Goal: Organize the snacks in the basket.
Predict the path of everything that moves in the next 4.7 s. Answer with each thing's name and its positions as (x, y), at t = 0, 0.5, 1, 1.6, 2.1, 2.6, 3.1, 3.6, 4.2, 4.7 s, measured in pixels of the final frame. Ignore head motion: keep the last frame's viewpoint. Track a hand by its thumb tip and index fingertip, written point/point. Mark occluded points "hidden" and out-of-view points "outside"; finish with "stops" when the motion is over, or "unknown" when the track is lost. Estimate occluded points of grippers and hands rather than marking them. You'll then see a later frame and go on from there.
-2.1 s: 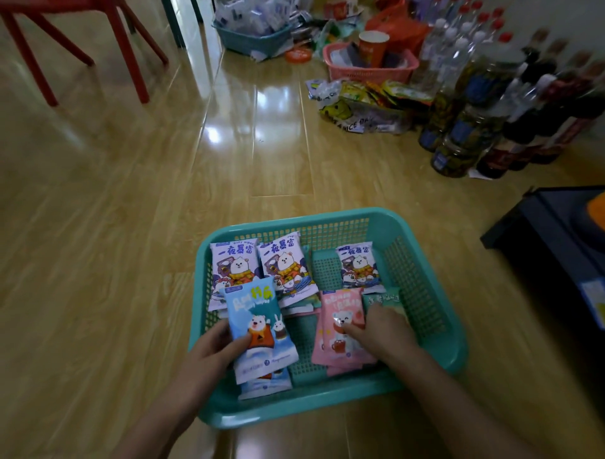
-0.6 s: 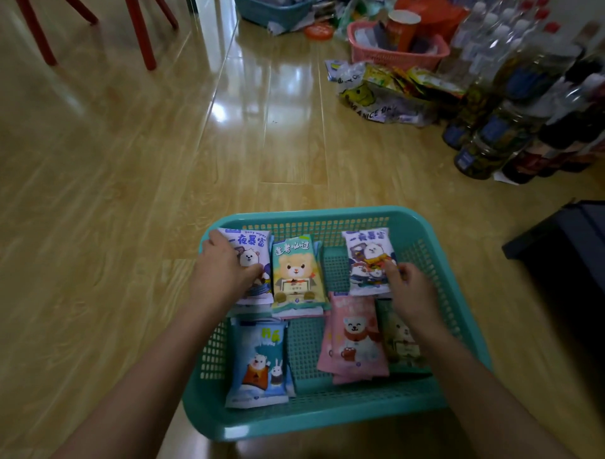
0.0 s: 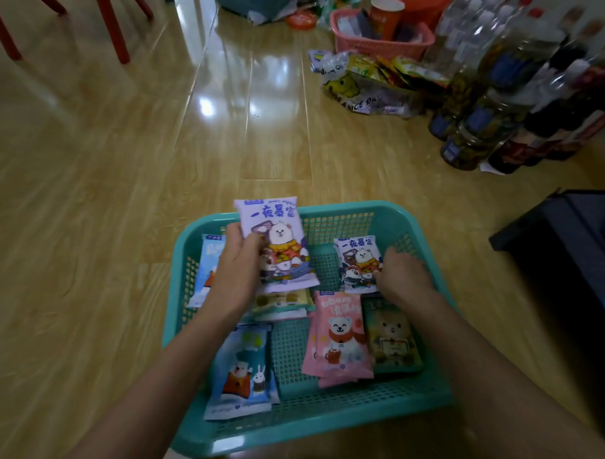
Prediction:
purple snack packet: (277, 243) (365, 258) stops
green snack packet: (282, 299) (282, 299) (274, 274) (282, 260) (404, 326) (394, 337) stops
blue snack packet: (210, 271) (210, 271) (227, 270) (232, 278) (244, 367) (242, 367) (239, 371) (239, 371) hidden hidden
blue snack packet: hidden hidden hidden hidden (225, 283) (225, 283) (228, 277) (234, 278) (231, 370) hidden
blue snack packet: hidden hidden hidden hidden (277, 282) (277, 282) (274, 280) (274, 282) (270, 315) (224, 372)
left hand: (258, 231)/(263, 234) (352, 261)/(354, 259) (233, 276)/(204, 260) (228, 258)/(214, 278) (241, 345)/(211, 325) (228, 350)/(219, 347) (235, 289)/(213, 270) (241, 280)/(221, 273) (241, 367)/(208, 366) (171, 326)/(166, 317)
right hand: (383, 264)/(389, 260) (415, 253)/(403, 245) (274, 276)/(299, 255) (284, 255)/(292, 267) (404, 314)/(410, 335) (395, 329)/(412, 326) (262, 286)/(290, 262) (272, 280)/(292, 291) (276, 311)/(289, 332) (228, 362)/(269, 379)

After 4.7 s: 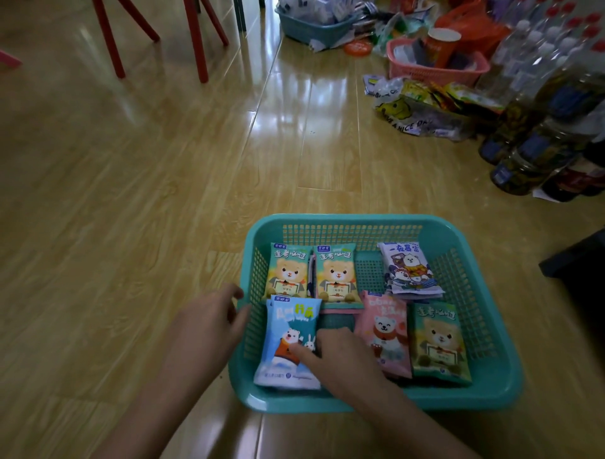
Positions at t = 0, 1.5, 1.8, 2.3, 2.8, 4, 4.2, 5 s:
green snack packet: (337, 274) (448, 336) (448, 339) hidden hidden hidden hidden hidden
green snack packet: (288, 272) (338, 274) (401, 328) (459, 337) (456, 331) stops
purple snack packet: hidden (289, 275) (289, 275) (289, 275) (296, 273) (311, 259) (323, 268) (424, 262)
pink snack packet: hidden hidden (339, 279) (339, 279) (337, 280) (387, 337) (388, 341) (390, 349)
left hand: (252, 297)/(247, 290) (324, 269)/(334, 274) (398, 325)/(397, 325) (449, 334)/(426, 341) (295, 272)/(276, 266) (307, 249)/(303, 246) (307, 255)/(312, 253) (413, 262)/(401, 267)
right hand: (290, 338)/(323, 358) (445, 339)/(458, 338) (458, 326)/(475, 315) (481, 300)/(477, 297) (343, 270)/(353, 266) (380, 331)/(399, 318) (381, 335)/(408, 301) (464, 270)/(465, 271)

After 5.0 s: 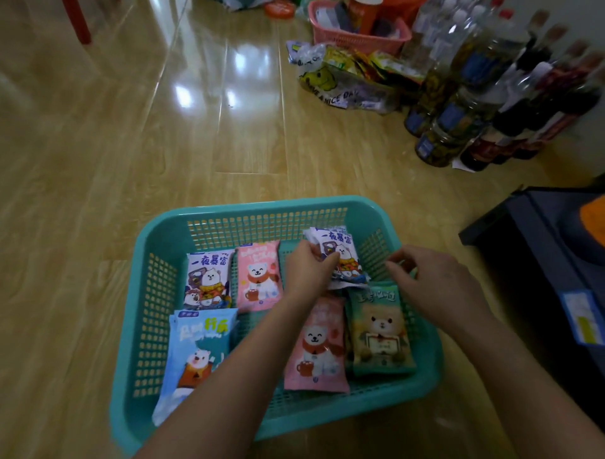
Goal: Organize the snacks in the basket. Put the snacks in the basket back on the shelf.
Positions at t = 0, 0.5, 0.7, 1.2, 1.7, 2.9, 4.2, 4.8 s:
purple snack packet: (337, 256) (323, 248) (323, 248) (323, 248) (323, 248) hidden hidden hidden
purple snack packet: (208, 279) (208, 279) (198, 275) (202, 272) (130, 279) (365, 248) hidden hidden
pink snack packet: (259, 275) (259, 275) (255, 276) (255, 273) (319, 295) (322, 342) hidden hidden
left hand: (337, 250)/(324, 257) (219, 253)/(215, 255) (217, 279)/(191, 272) (228, 276)/(214, 273) (186, 247)/(185, 239) (346, 237)/(333, 232) unknown
right hand: (384, 256)/(386, 256) (306, 256)/(304, 256) (256, 267)/(268, 258) (246, 280)/(273, 255) (307, 281)/(312, 269) (418, 289)/(428, 282) unknown

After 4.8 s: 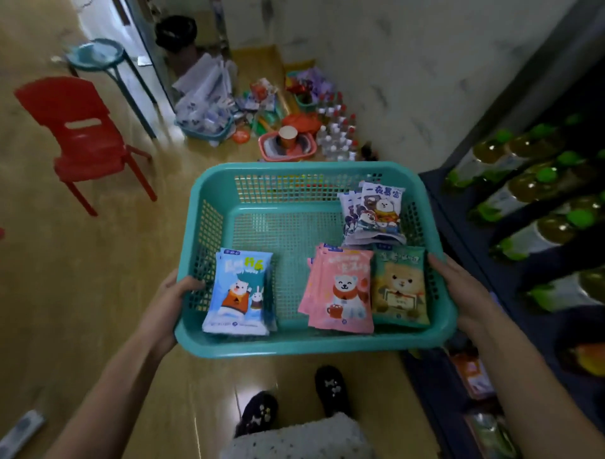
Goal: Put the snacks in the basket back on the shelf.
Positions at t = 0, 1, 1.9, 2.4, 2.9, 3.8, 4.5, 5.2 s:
teal plastic basket: (314, 260) outside hidden hidden hidden outside outside outside
blue snack packet: (238, 292) outside hidden hidden outside outside outside hidden
green snack packet: (400, 286) hidden hidden hidden hidden outside outside outside
purple snack packet: (382, 212) hidden hidden hidden hidden outside outside outside
pink snack packet: (344, 290) hidden hidden hidden hidden outside outside outside
left hand: (204, 288)/(215, 267) outside unknown

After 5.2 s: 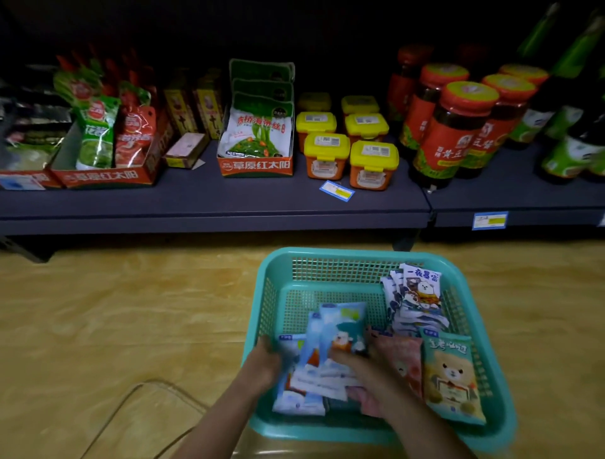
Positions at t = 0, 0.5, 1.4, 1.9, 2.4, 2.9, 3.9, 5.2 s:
bunch of blue snack packets: (333, 348) (405, 324) hidden hidden hidden hidden hidden hidden
bunch of blue snack packets: (297, 377) (321, 362) hidden hidden hidden hidden hidden hidden
left hand: (279, 350)/(289, 356) (337, 371)/(316, 364) unknown
right hand: (324, 352)/(330, 342) (397, 337)/(387, 319) unknown

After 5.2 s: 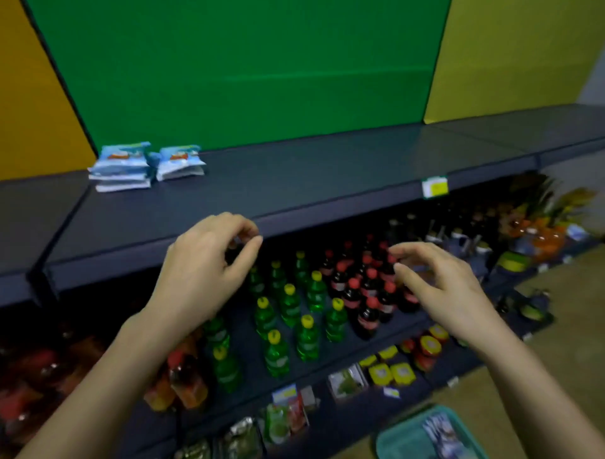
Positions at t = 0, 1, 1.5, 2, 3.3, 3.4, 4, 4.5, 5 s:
bunch of pink snack packets: hidden hidden hidden hidden outside outside (466, 434) (552, 330) (551, 271)
bunch of pink snack packets: hidden hidden hidden hidden outside outside (431, 454) (530, 374) (517, 339)
left hand: (260, 237)/(255, 239) (462, 458)/outside outside outside outside outside (439, 451)/(423, 442) (576, 367)/(492, 362) (523, 317)/(507, 321)
right hand: (393, 267)/(386, 254) outside (554, 448)/(538, 436) outside outside outside (465, 438)/(459, 424) (553, 338)/(540, 317) (567, 278)/(521, 259)

